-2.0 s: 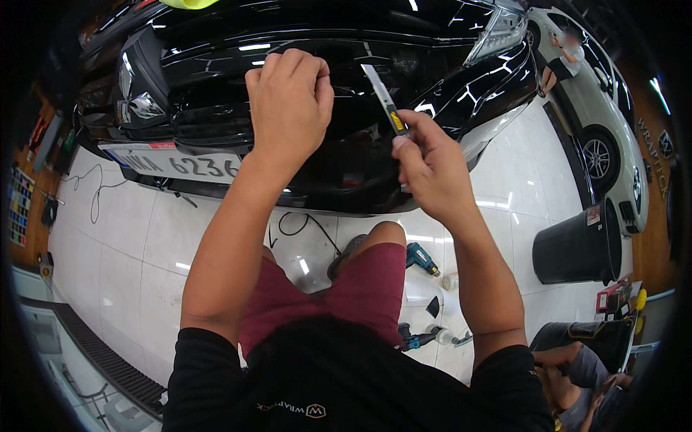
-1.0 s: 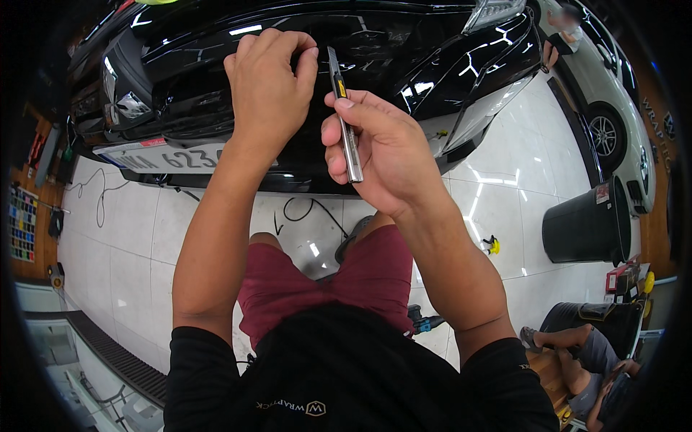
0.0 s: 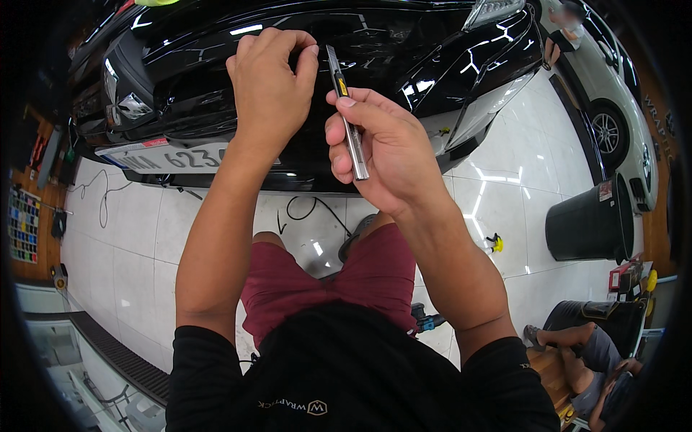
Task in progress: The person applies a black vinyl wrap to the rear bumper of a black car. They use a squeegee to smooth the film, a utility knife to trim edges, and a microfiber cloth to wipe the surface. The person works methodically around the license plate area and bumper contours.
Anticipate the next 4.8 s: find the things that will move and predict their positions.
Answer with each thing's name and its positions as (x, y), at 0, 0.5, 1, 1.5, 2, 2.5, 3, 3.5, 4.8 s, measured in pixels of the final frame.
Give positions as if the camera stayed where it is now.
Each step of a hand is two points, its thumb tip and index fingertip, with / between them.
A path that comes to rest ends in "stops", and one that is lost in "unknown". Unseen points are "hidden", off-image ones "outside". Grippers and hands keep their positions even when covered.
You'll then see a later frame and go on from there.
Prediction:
silver utility knife: (347, 112) (349, 111) (349, 111) (356, 110) (351, 110) (419, 34) (323, 50) (384, 35) (604, 56)
left hand: (314, 50)/(308, 45) (314, 51)/(310, 46) (315, 50)/(309, 45) (315, 56)/(310, 52) (312, 57)/(309, 53) (314, 57)/(307, 42) (334, 89)/(329, 57) (339, 85)/(331, 52) (327, 72)/(332, 35)
right hand: (347, 94)/(329, 97) (349, 91)/(331, 94) (350, 91)/(332, 94) (359, 98)/(335, 93) (354, 109)/(322, 102) (422, 44)/(396, 52) (338, 58)/(343, 47) (381, 50)/(385, 45) (584, 40)/(582, 40)

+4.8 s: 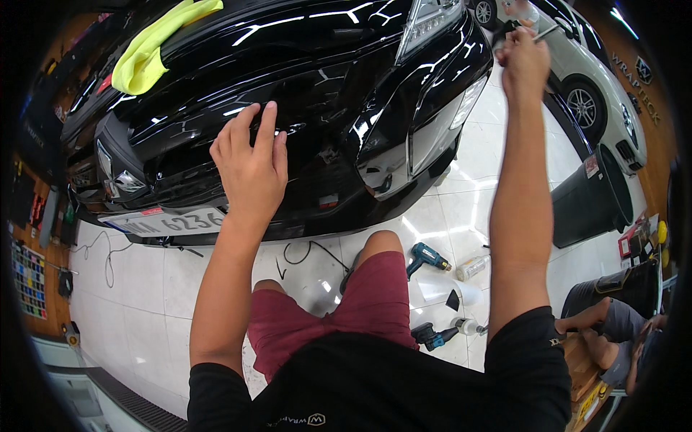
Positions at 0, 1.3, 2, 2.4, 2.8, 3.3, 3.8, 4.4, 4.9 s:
silver utility knife: (540, 35) (488, 75) (257, 12) hidden hidden hidden hidden hidden hidden
red squeegee with blue edge: (105, 83) (105, 83) (97, 86) (87, 115) (310, 165) (327, 151) (375, 153) (340, 145) (347, 138)
left hand: (279, 135)/(274, 103) (124, 85)/(124, 70) (90, 97)/(94, 88) (69, 136)/(77, 121) (257, 148)/(262, 119) (267, 132)/(280, 112) (281, 136)/(288, 120) (303, 128)/(306, 115) (301, 123)/(300, 115)
right hand: (516, 27)/(515, 26) (492, 99)/(486, 69) (266, 7)/(264, 6) (183, 71)/(193, 31) (343, 178)/(324, 151) (351, 155)/(335, 134) (406, 161)/(391, 142) (350, 165)/(345, 142) (349, 157)/(346, 136)

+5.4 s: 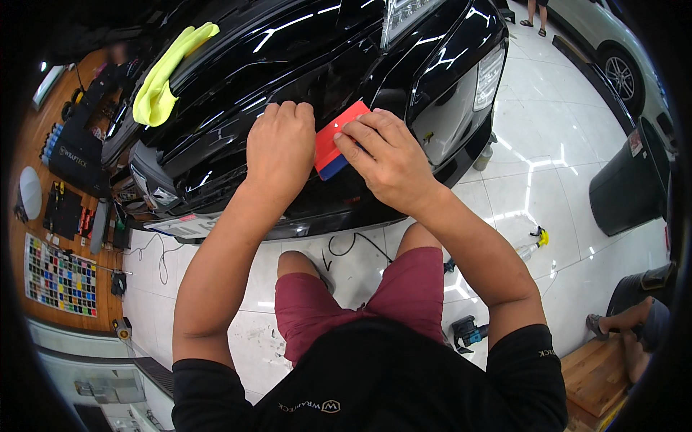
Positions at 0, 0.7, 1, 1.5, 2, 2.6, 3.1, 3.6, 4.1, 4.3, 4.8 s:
red squeegee with blue edge: (342, 139) (337, 137) (320, 147) (309, 147) (294, 151) (303, 159) (383, 189) (369, 212) (353, 234) (370, 229) (330, 227)
left hand: (307, 126)/(302, 120) (311, 129)/(313, 121) (269, 150)/(274, 130) (268, 153)/(269, 138) (258, 155)/(256, 136) (264, 152)/(258, 135) (283, 147)/(269, 130) (260, 153)/(259, 138) (264, 152)/(266, 142) (259, 156)/(260, 148) (251, 158)/(254, 148)
right hand: (355, 157)/(345, 136) (353, 155)/(340, 132) (341, 163)/(328, 134) (331, 166)/(312, 140) (315, 172)/(296, 144) (330, 171)/(302, 150) (395, 201)/(379, 186) (384, 224)/(369, 208) (371, 240)/(359, 229) (387, 236)/(375, 212) (319, 267)/(326, 182)

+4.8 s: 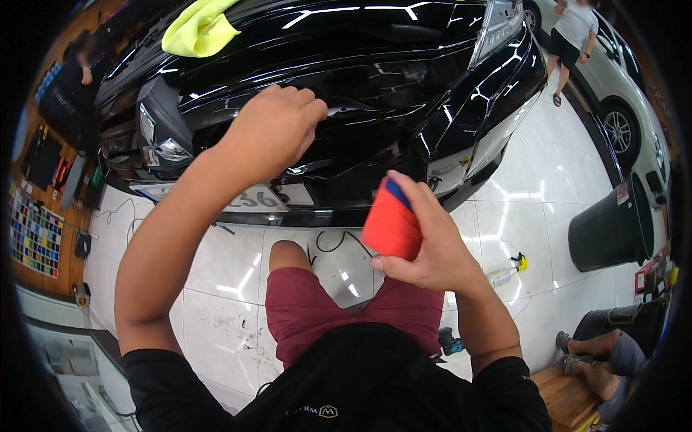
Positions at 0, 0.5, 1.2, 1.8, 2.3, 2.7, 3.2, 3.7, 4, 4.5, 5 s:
red squeegee with blue edge: (394, 221) (336, 171) (338, 168) (338, 170) (372, 155) (373, 137) (341, 135) (314, 123) (324, 137) (310, 120) (227, 138)
yellow microfiber cloth: (201, 28) (201, 28) (201, 28) (201, 28) (201, 28) (201, 28) (201, 28) (201, 28) (201, 28) (201, 28) (216, 19)
left hand: (306, 127)/(314, 117) (305, 119)/(311, 109) (287, 138)/(301, 122) (270, 130)/(288, 111) (340, 121)/(345, 106) (342, 132)/(364, 115) (273, 152)/(280, 132) (254, 155)/(249, 127) (218, 178)/(212, 155) (218, 200)/(211, 181) (216, 33)/(205, 28)
right hand: (374, 263)/(394, 173) (345, 197)/(338, 136) (347, 195)/(337, 134) (348, 193)/(340, 134) (387, 176)/(375, 141) (380, 158)/(377, 123) (354, 157)/(350, 123) (339, 138)/(320, 109) (342, 151)/(324, 124) (329, 137)/(311, 113) (245, 153)/(249, 140)

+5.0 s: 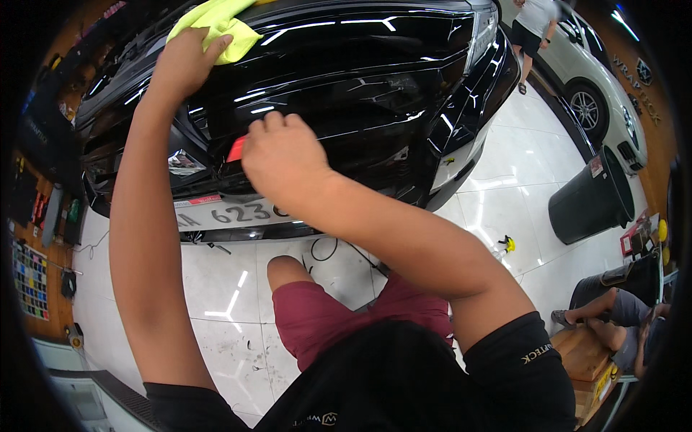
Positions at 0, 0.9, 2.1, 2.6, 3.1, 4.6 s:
red squeegee with blue edge: (242, 148) (497, 200) (402, 133) (412, 134) (500, 107) (393, 147)
yellow microfiber cloth: (218, 27) (246, 199) (331, 308) (292, 310) (102, 123) (203, 19)
left hand: (222, 40)/(206, 36) (291, 157)/(285, 147) (298, 308)/(307, 303) (253, 314)/(254, 311) (126, 53)/(128, 48) (448, 108)/(448, 104)
right hand: (263, 162)/(265, 149) (497, 207)/(494, 200) (420, 154)/(409, 122) (425, 148)/(417, 125) (508, 96)/(507, 87) (405, 141)/(398, 152)

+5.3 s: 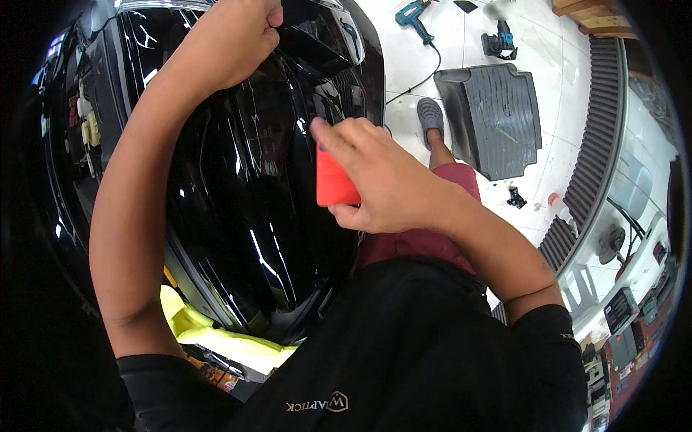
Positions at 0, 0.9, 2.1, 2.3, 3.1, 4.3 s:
red squeegee with blue edge: (336, 171) (356, 46) (307, 78) (308, 51) (307, 76) (339, 98)
left hand: (268, 29)/(267, 20) (268, 26)/(265, 19) (263, 27)/(262, 17) (245, 30)/(250, 16) (289, 187)/(286, 171) (230, 332)/(204, 329)
right hand: (332, 200)/(325, 123) (323, 106)/(322, 93) (290, 56)/(301, 48) (291, 48)/(296, 33) (297, 57)/(315, 54) (328, 74)/(347, 72)

